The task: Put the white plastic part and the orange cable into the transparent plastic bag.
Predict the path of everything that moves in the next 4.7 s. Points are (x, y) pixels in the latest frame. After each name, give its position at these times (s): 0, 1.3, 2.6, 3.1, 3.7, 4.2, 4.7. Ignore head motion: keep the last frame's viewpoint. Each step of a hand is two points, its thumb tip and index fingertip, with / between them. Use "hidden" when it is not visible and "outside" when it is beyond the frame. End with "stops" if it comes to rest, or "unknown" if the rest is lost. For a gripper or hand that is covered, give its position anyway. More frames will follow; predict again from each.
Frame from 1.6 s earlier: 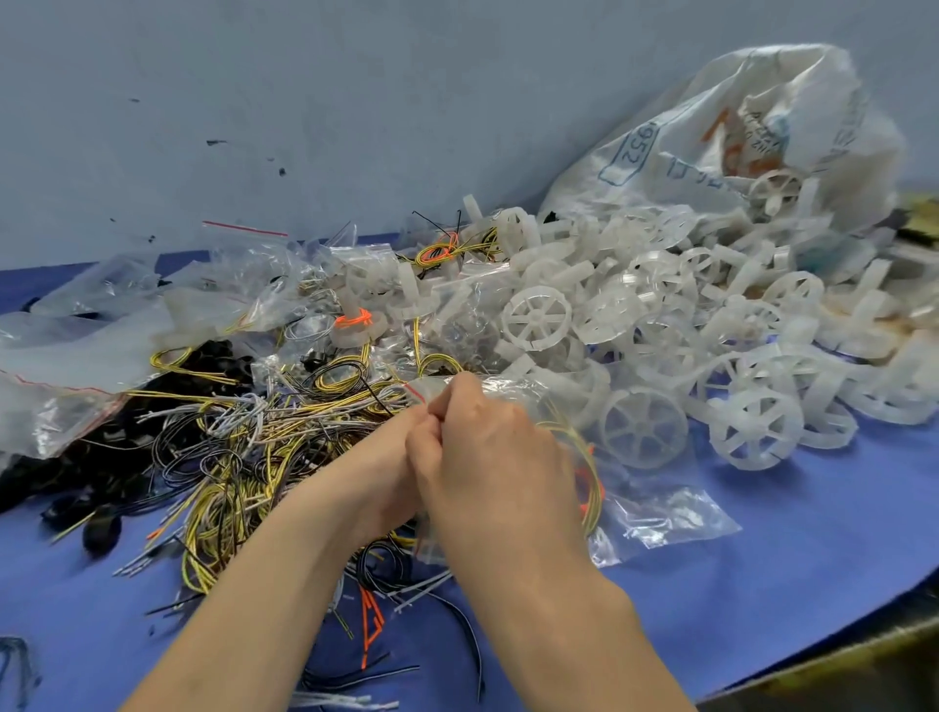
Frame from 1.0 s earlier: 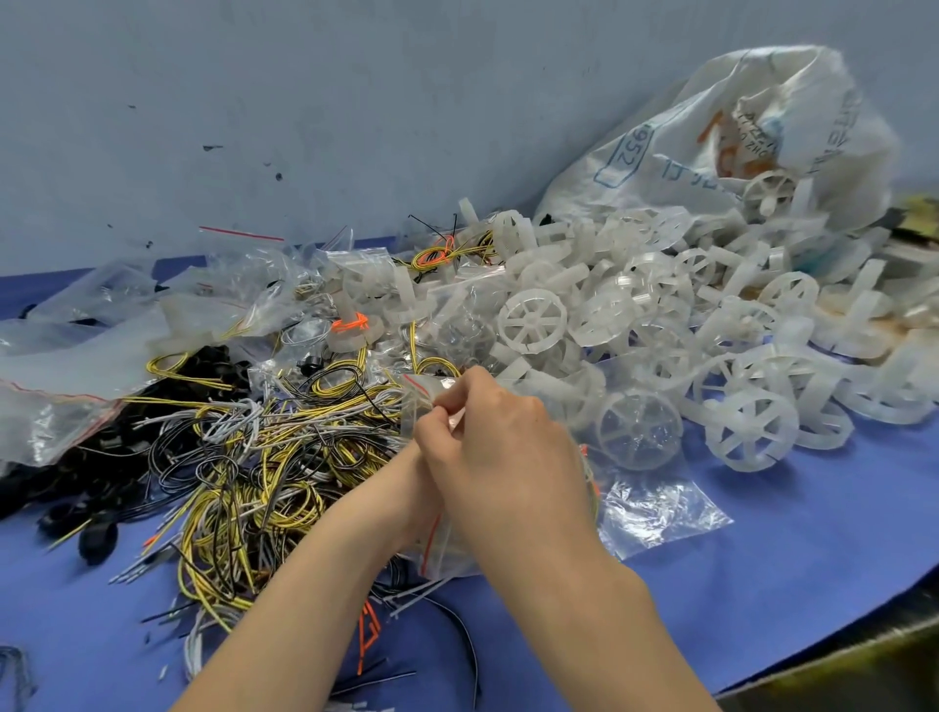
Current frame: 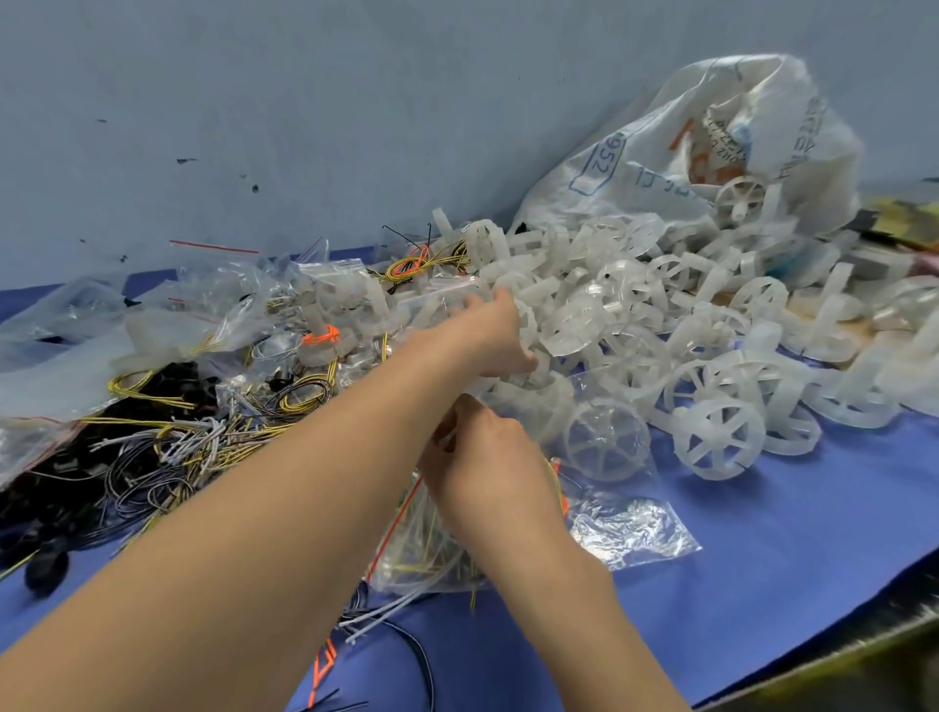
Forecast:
clear zip bag with red strip: (550, 506) (521, 505) (558, 499) (574, 494) (584, 495) (555, 504) (555, 503)
coiled yellow and orange cable: (558, 492) (467, 529) (566, 515) (586, 509) (600, 532) (600, 519) (606, 522)
white plastic spoked wheel: (514, 323) (352, 450) hidden hidden (573, 465) hidden hidden
left hand: (534, 358)/(499, 286) (339, 439)/(373, 429) (454, 457)/(459, 470) (473, 436)/(498, 471) (458, 494)/(476, 465) (466, 345)/(464, 356) (386, 276)/(387, 261)
right hand: (419, 430)/(438, 444) (430, 407)/(437, 430) (377, 405)/(397, 419) (388, 402)/(410, 412) (391, 405)/(412, 413) (432, 412)/(448, 427) (439, 408)/(453, 426)

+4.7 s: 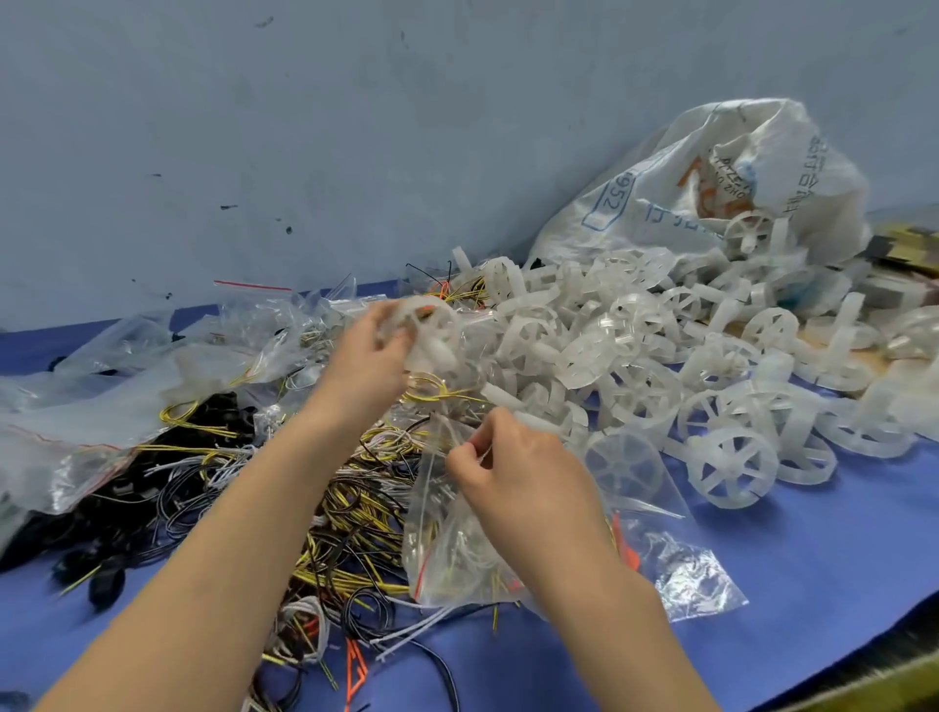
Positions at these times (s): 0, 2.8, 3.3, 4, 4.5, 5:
clear zip bag with red strip: (572, 529) (581, 531) (569, 535) (544, 543) (526, 538) (516, 540)
coiled yellow and orange cable: (621, 548) (625, 580) (635, 577) (602, 594) (560, 597) (550, 605)
white plastic spoked wheel: hidden (603, 521) (610, 527) (583, 531) (562, 540) (553, 546)
white plastic spoked wheel: (425, 335) hidden hidden hidden (501, 513) (483, 525)
left hand: (413, 317)/(414, 303) (440, 459)/(470, 482) (441, 503)/(461, 522) (325, 459)/(359, 467) (154, 450)/(186, 445) (55, 504)/(83, 490)
right hand: (463, 439)/(475, 455) (413, 438)/(432, 448) (422, 390)/(434, 434) (371, 416)/(387, 455) (275, 450)/(302, 475) (271, 486)/(299, 514)

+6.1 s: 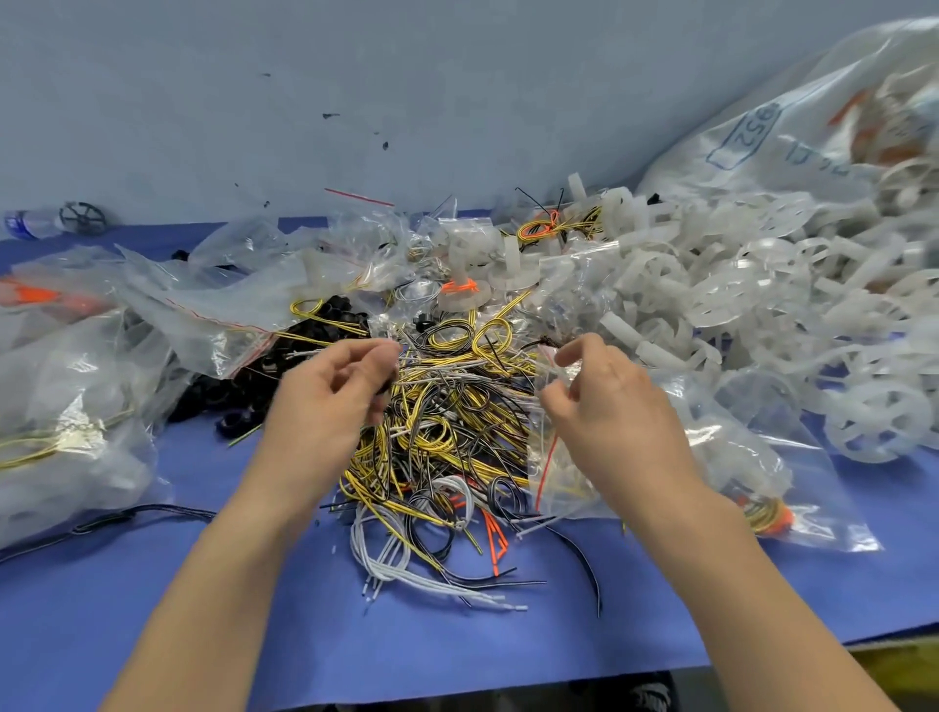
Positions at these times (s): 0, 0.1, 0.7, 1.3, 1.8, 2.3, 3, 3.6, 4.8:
clear zip bag with red strip: (701, 458) (707, 459) (722, 457) (733, 450) (713, 446) (728, 446) (738, 452) (731, 452) (750, 448)
coiled yellow and orange cable: (763, 515) (769, 516) (781, 512) (790, 506) (805, 500) (817, 493) (823, 500) (812, 505) (805, 504)
white plastic spoked wheel: (745, 460) (748, 460) (768, 462) (774, 458) (773, 449) (786, 447) (793, 452) (778, 449) (785, 446)
small black plastic part: (381, 385) (443, 388) hidden hidden hidden hidden hidden hidden hidden
small clear packet of metal parts: (575, 291) (575, 291) (575, 291) (575, 291) (575, 291) (587, 280) (576, 258) (495, 367) (534, 381)
left hand: (392, 350)/(404, 351) (451, 360)/(466, 358) (558, 433)/(580, 445) (565, 429)/(605, 434) (452, 276)/(467, 276) (592, 308)/(558, 300) (552, 248)/(552, 260) (476, 365)/(504, 349) (556, 389)/(572, 379)
right hand: (556, 379)/(561, 363) (567, 373)/(564, 364) (551, 374)/(541, 362) (552, 371)/(539, 364) (566, 371)/(540, 374) (575, 379)/(547, 383) (584, 377)/(555, 379) (583, 366)/(558, 370) (577, 362)/(564, 340)

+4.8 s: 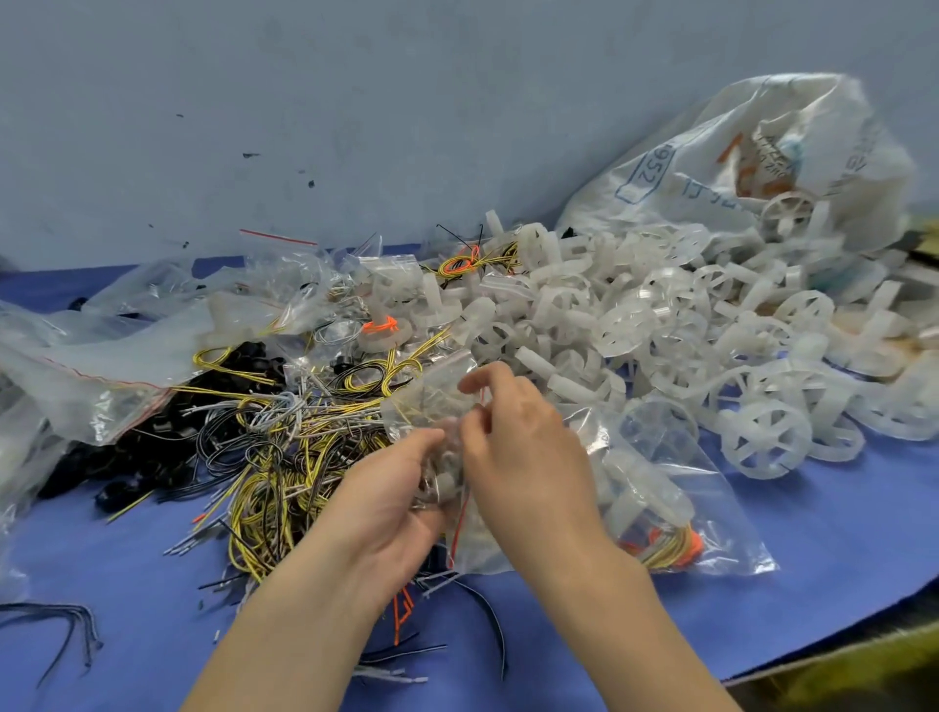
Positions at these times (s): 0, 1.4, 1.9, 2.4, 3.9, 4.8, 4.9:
clear zip bag with red strip: (616, 492) (624, 493) (616, 488) (600, 498) (539, 444) (521, 453) (521, 457)
coiled yellow and orange cable: (665, 548) (667, 550) (669, 537) (677, 539) (565, 545) stops
white plastic spoked wheel: (646, 489) (653, 493) (651, 482) (650, 485) (577, 495) stops
white plastic spoked wheel: hidden hidden (594, 462) hidden (519, 408) hidden hidden
small clear packet of metal parts: (436, 426) hidden hidden hidden (495, 442) (485, 451) (484, 450)
left hand: (458, 433)/(476, 421) (506, 484)/(526, 458) (456, 438)/(461, 409) (452, 458)/(473, 479) (415, 404)/(418, 414) (409, 421)/(412, 439) (410, 429)/(410, 450)
right hand: (470, 406)/(458, 384) (485, 375)/(455, 373) (446, 407)/(424, 400) (447, 386)/(425, 382) (540, 307)/(537, 322) (520, 322)/(515, 333) (517, 327)/(508, 338)

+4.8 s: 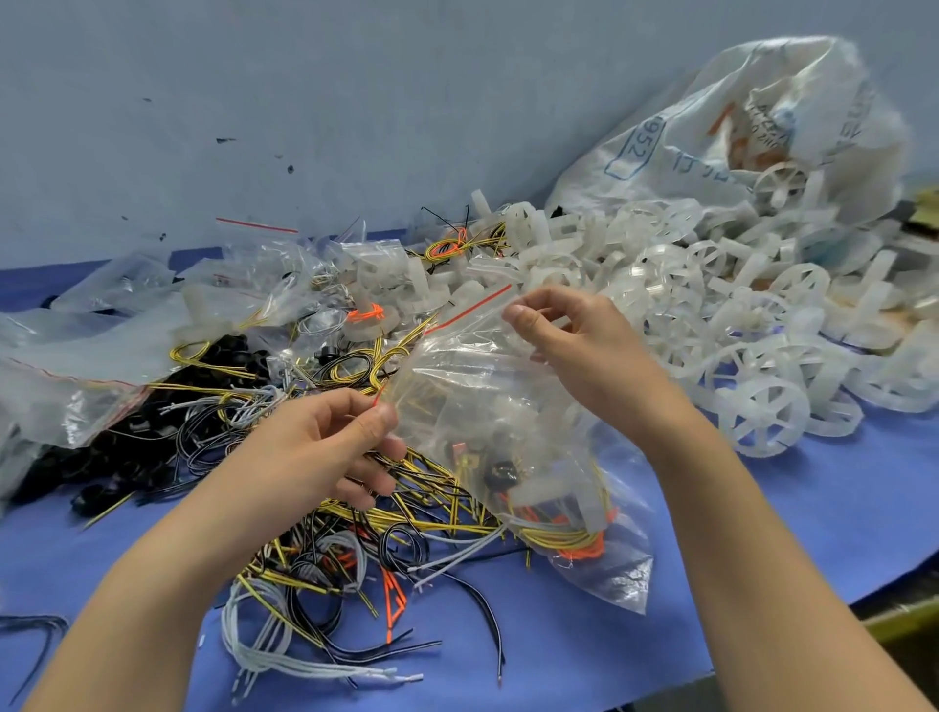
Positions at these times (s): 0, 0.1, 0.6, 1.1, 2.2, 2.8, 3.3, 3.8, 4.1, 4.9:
clear zip bag with red strip: (514, 440) (513, 445) (506, 451) (502, 427) (448, 330) (400, 335) (420, 451) (430, 455) (437, 456) (455, 458)
coiled yellow and orange cable: (558, 531) (560, 531) (561, 532) (545, 527) (380, 440) (322, 471) (386, 606) (408, 603) (421, 602) (430, 592)
white plastic spoked wheel: (565, 482) (567, 484) (564, 485) (555, 474) (462, 460) (415, 472) (425, 552) (431, 558) (436, 558) (454, 549)
white plastic spoked wheel: hidden hidden hidden (496, 405) hidden (436, 385) (450, 477) (469, 482) (471, 484) (483, 474)
small black plastic part: (502, 474) (498, 473) (498, 476) (490, 469) (395, 483) (326, 502) hidden hidden hidden hidden
small clear packet of metal parts: (472, 440) (472, 440) (469, 444) (462, 428) (429, 384) (373, 405) (380, 467) (400, 470) (407, 470) (426, 466)
left hand: (394, 411)/(399, 430) (397, 420)/(398, 441) (394, 441)/(400, 449) (380, 377)/(388, 388) (266, 148)/(294, 163) (169, 150)/(154, 99) (345, 239)/(343, 215) (477, 231)/(432, 292) (485, 243)/(462, 303) (429, 323)/(387, 363)
right hand: (509, 304)/(503, 316) (505, 310)/(497, 321) (495, 322)/(488, 334) (509, 284)/(501, 296) (578, 152)/(557, 170) (556, 166)/(539, 184) (467, 264)/(458, 275) (485, 260)/(468, 273) (490, 261)/(470, 267) (528, 269)/(511, 289)

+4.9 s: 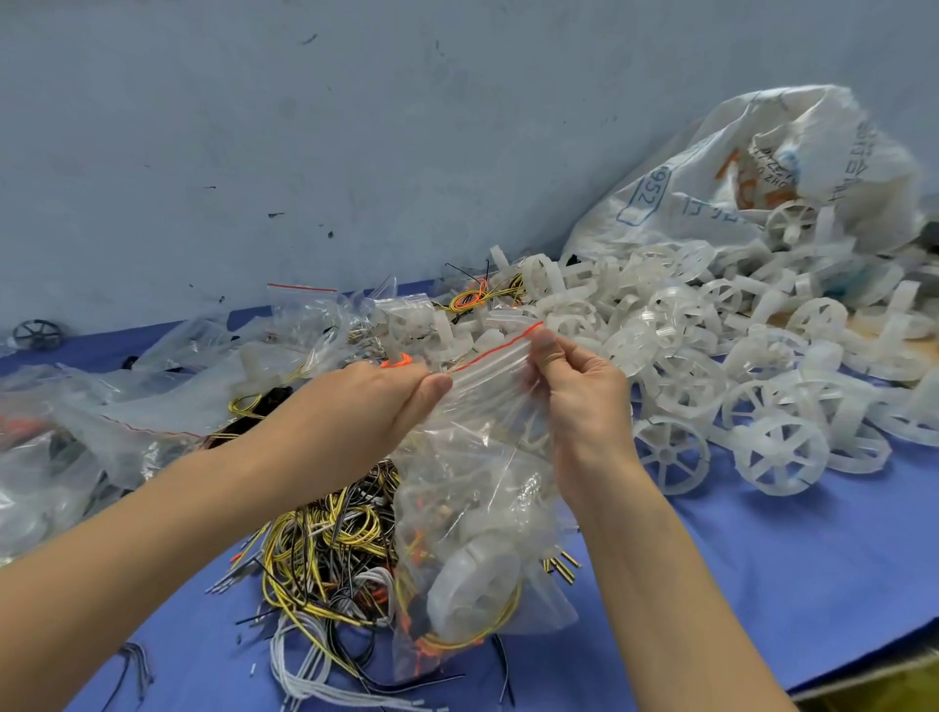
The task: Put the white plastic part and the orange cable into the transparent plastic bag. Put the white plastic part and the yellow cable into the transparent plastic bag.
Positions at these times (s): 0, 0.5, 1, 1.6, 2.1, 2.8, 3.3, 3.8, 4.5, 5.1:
clear zip bag with red strip: (477, 499) (485, 469) (339, 368) (51, 326) outside stops
coiled yellow and orange cable: (452, 624) (464, 601) (300, 524) (8, 444) hidden hidden hidden hidden hidden hidden
white plastic spoked wheel: (474, 584) (502, 568) (358, 466) (86, 390) hidden hidden hidden hidden hidden hidden
white plastic spoked wheel: (499, 514) (516, 499) hidden hidden hidden hidden hidden hidden hidden hidden
small black plastic part: hidden hidden (321, 525) (44, 453) hidden hidden hidden hidden hidden hidden
small clear packet of metal parts: (448, 506) (464, 502) (310, 450) (16, 385) hidden hidden hidden hidden hidden hidden
empty clear zip bag: (161, 411) (161, 411) (161, 411) (161, 411) (161, 411) (170, 402) (185, 359) (252, 362) (267, 368) (480, 364)
empty clear zip bag: hidden hidden hidden hidden hidden hidden (116, 433) (126, 422) (99, 403) (162, 426)
left hand: (445, 380)/(411, 414) (353, 370)/(328, 418) (219, 251)/(246, 291) outside outside (185, 447)/(188, 412) (175, 236)/(171, 248) (176, 257)/(177, 289) (73, 293)/(67, 295) (372, 376)/(383, 386)
right hand: (534, 325)/(521, 343) (563, 301)/(553, 311) (241, 122)/(227, 141) (10, 120)/outside outside (346, 316)/(347, 305) (416, 322)/(408, 307) (408, 347)/(412, 332) (359, 341)/(358, 351) (513, 299)/(517, 310)

